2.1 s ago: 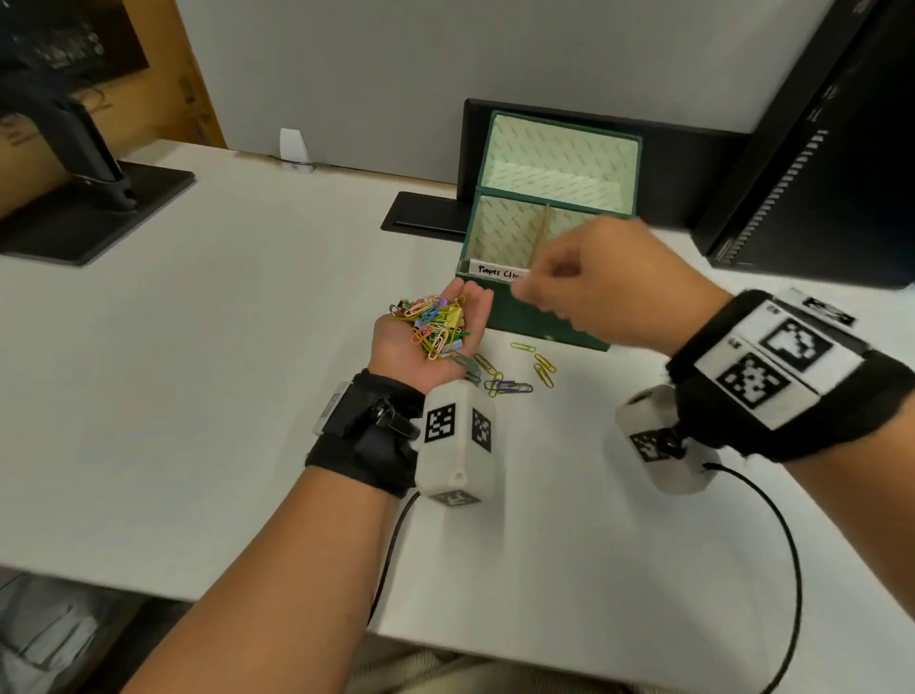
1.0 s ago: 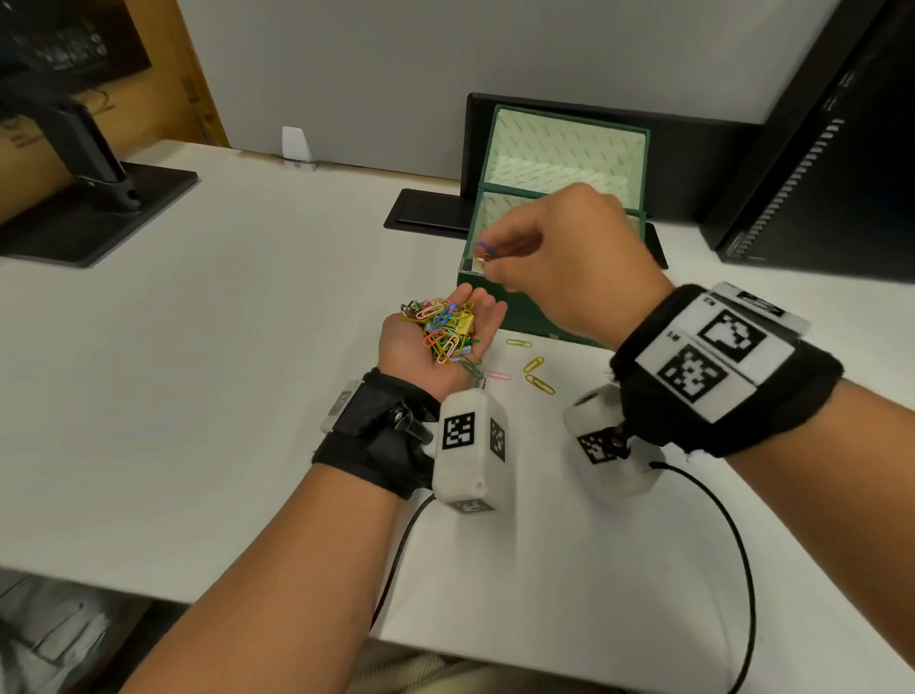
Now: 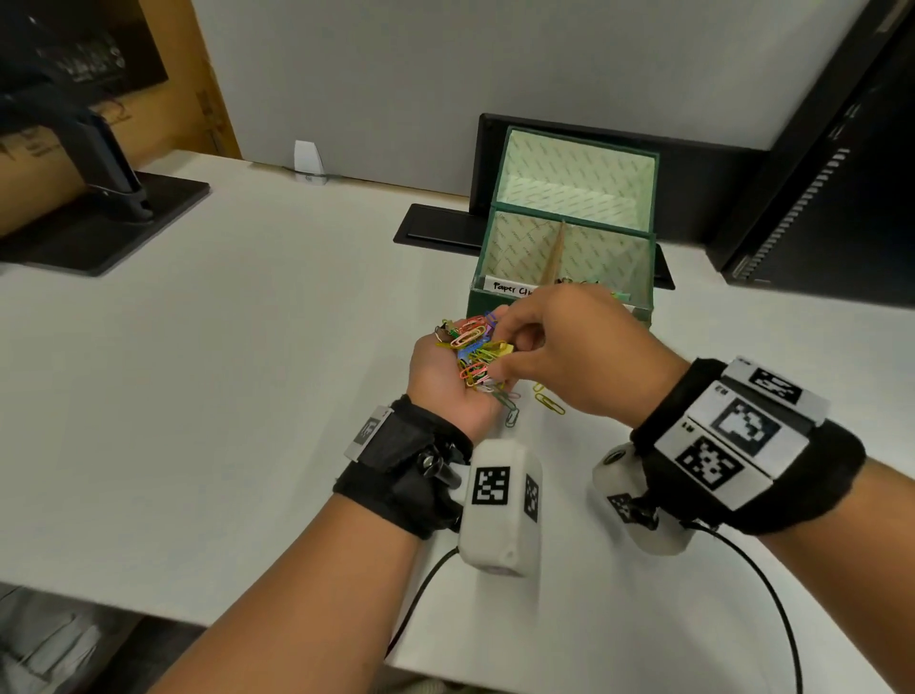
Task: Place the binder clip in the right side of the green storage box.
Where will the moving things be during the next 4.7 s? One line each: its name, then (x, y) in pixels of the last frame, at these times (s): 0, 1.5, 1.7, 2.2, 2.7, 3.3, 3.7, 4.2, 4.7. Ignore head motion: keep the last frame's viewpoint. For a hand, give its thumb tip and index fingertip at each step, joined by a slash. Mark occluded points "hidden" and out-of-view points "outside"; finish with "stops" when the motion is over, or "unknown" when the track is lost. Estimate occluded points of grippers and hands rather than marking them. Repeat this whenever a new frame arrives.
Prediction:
blue clip: hidden hidden hidden (474, 317) (519, 222) hidden hidden hidden hidden
left hand: (475, 331)/(508, 312) (473, 321)/(514, 310) (478, 332)/(506, 311) (479, 325)/(501, 303) (471, 321)/(513, 308) (481, 322)/(506, 306) (486, 319)/(533, 296) (475, 319)/(521, 307) (478, 317)/(518, 295)
right hand: (480, 371)/(488, 344) (549, 259)/(554, 235) (464, 350)/(454, 306) (469, 329)/(465, 318) (512, 229)/(509, 221) (468, 311)/(507, 311) (500, 314)/(505, 316) (532, 198)/(531, 204) (476, 295)/(507, 325)

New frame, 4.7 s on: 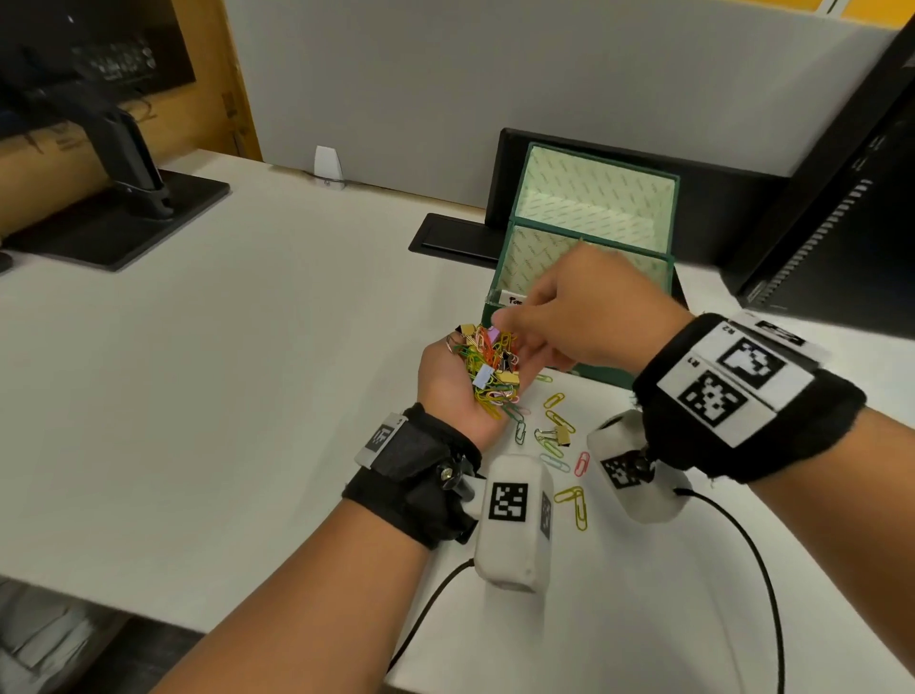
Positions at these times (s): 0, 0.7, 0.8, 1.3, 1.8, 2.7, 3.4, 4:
red paper clips: hidden (515, 336) (520, 328) (556, 224) hidden hidden hidden hidden
right hand: (494, 310)/(523, 341) (509, 324)/(513, 321) (515, 319)/(516, 317) (558, 216)/(558, 213) (474, 306)/(456, 297) (605, 240)/(605, 221) (635, 261)/(624, 263) (503, 389)/(498, 376)

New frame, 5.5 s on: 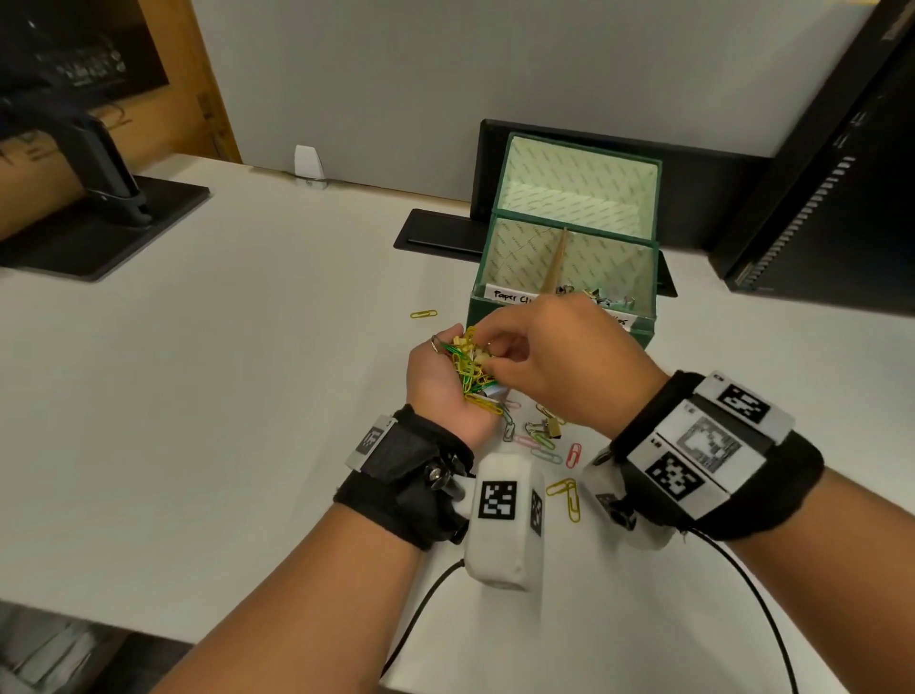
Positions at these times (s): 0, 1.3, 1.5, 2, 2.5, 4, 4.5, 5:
bunch of colorful clips: (475, 369) (478, 365) (470, 358) (475, 375) (468, 360) (457, 351) (462, 356) (463, 357)
green paper clips: hidden hidden hidden (465, 348) (483, 314) hidden hidden hidden
green paper clips: hidden hidden hidden hidden hidden hidden (499, 377) (533, 193)
left hand: (469, 330)/(499, 332) (466, 327)/(512, 318) (464, 330)/(504, 314) (459, 330)/(496, 318) (452, 322)/(492, 304) stops
right hand: (485, 357)/(469, 342) (560, 303)/(557, 304) (471, 372)/(460, 338) (467, 357)/(441, 337) (485, 335)/(475, 312) (456, 384)/(505, 359) (503, 375)/(503, 361) (534, 197)/(534, 181)

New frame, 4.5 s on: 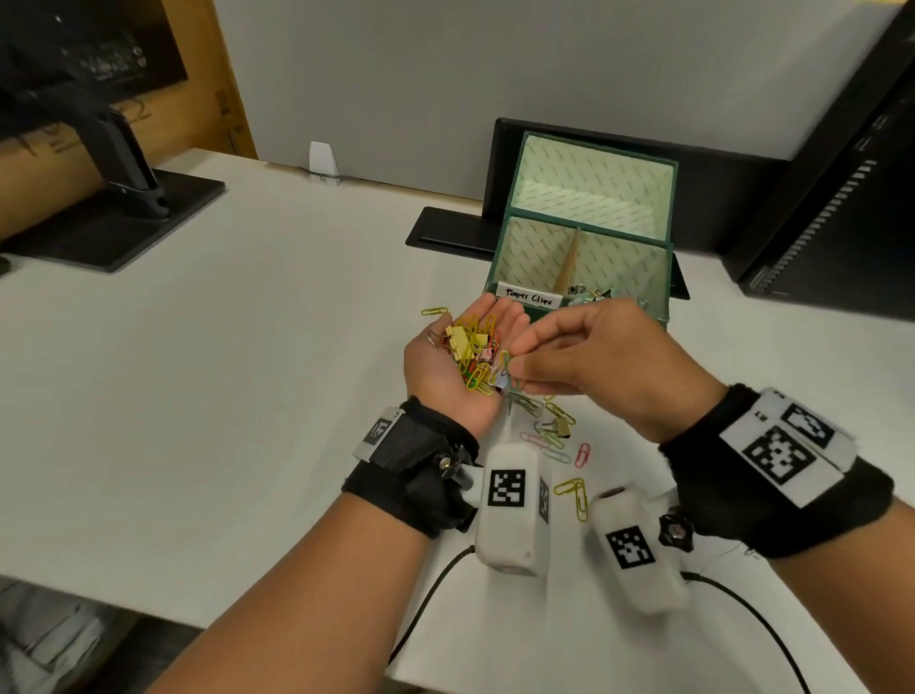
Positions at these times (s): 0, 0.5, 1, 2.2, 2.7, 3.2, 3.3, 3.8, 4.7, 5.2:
bunch of colorful clips: (473, 353) (474, 354) (470, 354) (474, 350) (485, 367) (504, 368) (515, 371) (518, 379) (505, 371) (495, 365)
green paper clips: (510, 375) (549, 191) hidden hidden hidden hidden hidden hidden hidden hidden
yellow binder clip: (459, 342) (461, 341) (460, 338) (461, 338) (478, 320) (499, 297) (543, 274) hidden hidden (624, 294)
small yellow binder clip: hidden hidden hidden hidden hidden (513, 356) (524, 361) (528, 369) (527, 314) hidden
left hand: (455, 316)/(496, 301) (458, 317)/(499, 304) (456, 316)/(498, 298) (461, 318)/(509, 301) (473, 334)/(489, 314) (493, 321)/(539, 313) (500, 326)/(549, 325) (508, 335)/(557, 334) (487, 330)/(534, 318) (482, 321)/(531, 312)
right hand: (515, 372)/(514, 359) (550, 195)/(550, 180) (479, 396)/(456, 364) (519, 257)/(509, 254) (461, 332)/(427, 318) (525, 278)/(516, 264) (580, 263)/(575, 240) (584, 299)/(579, 276) (532, 317)/(523, 318) (595, 288)/(586, 267)

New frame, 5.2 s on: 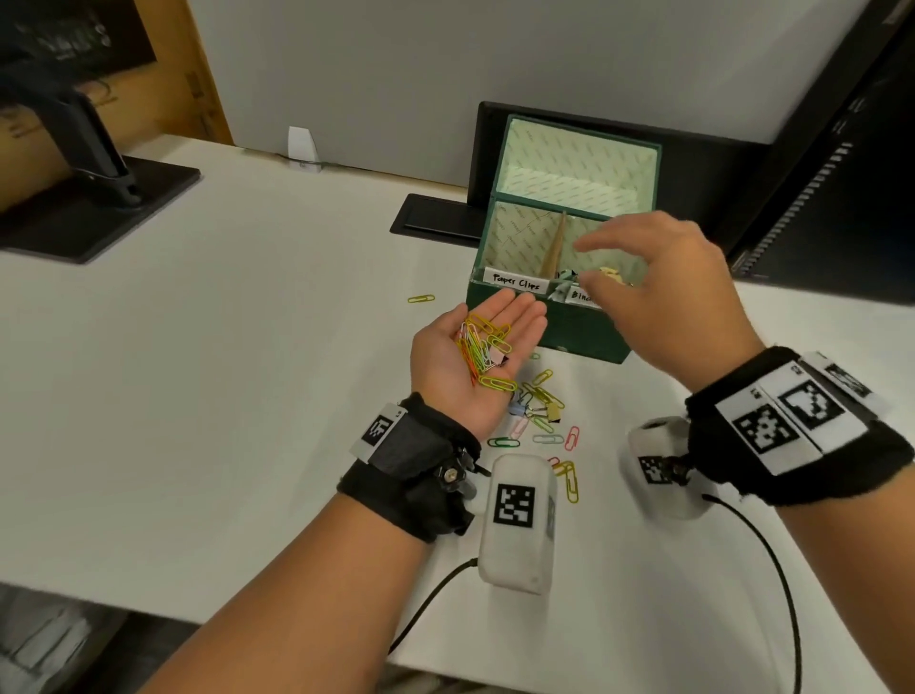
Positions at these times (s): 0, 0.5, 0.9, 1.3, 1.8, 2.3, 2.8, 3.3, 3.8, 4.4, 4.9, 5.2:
pink binder clip: (496, 356) (500, 363) (502, 363) (601, 199) hidden hidden hidden hidden hidden hidden hidden hidden
left hand: (470, 307)/(518, 297) (470, 315)/(519, 303) (479, 319)/(536, 311) (481, 314)/(528, 309) (482, 313)/(527, 306) (482, 317)/(524, 312) (474, 312)/(526, 301) (469, 308)/(517, 298) (463, 308)/(512, 297) (473, 312)/(521, 302) stops
right hand: (582, 272)/(573, 250) (504, 375)/(480, 359) (505, 348)/(488, 348) (601, 194)/(602, 183) (572, 249)/(571, 279) (477, 357)/(482, 348) (523, 272)/(524, 263) (494, 238)/(509, 271) (495, 381)/(494, 353) (530, 275)/(529, 276) (502, 262)/(500, 283) (485, 351)/(487, 357)

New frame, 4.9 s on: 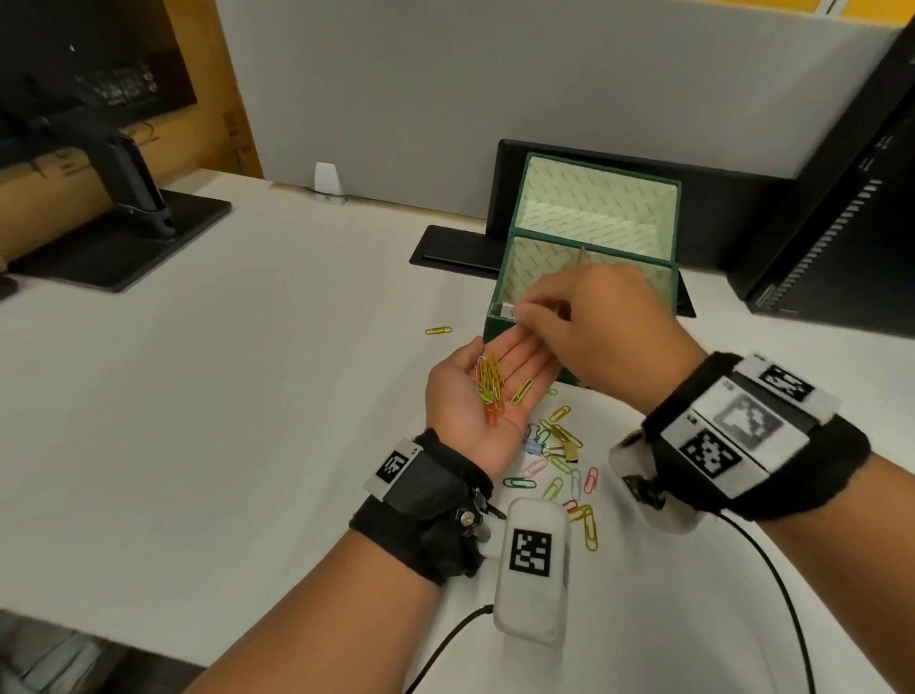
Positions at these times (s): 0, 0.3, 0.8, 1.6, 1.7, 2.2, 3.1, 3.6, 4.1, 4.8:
bunch of colorful clips: (492, 385) (493, 384) (495, 387) (493, 386) (490, 383) (495, 390) (497, 396) (496, 399) (496, 401) (501, 406)
yellow paper clips: hidden (493, 378) (531, 334) hidden hidden hidden hidden hidden hidden hidden
mint green binder clip: hidden hidden (488, 394) (487, 395) (487, 393) (487, 393) (487, 392) (508, 348) (533, 298) hidden
right hand: (519, 300)/(518, 320) (502, 389)/(504, 394) (528, 318)/(523, 314) (501, 352)/(493, 350) (491, 405)/(492, 388) (503, 396)/(497, 381) (479, 356)/(490, 362) (480, 383)/(480, 392) (543, 294)/(544, 295) (510, 425)/(472, 390)

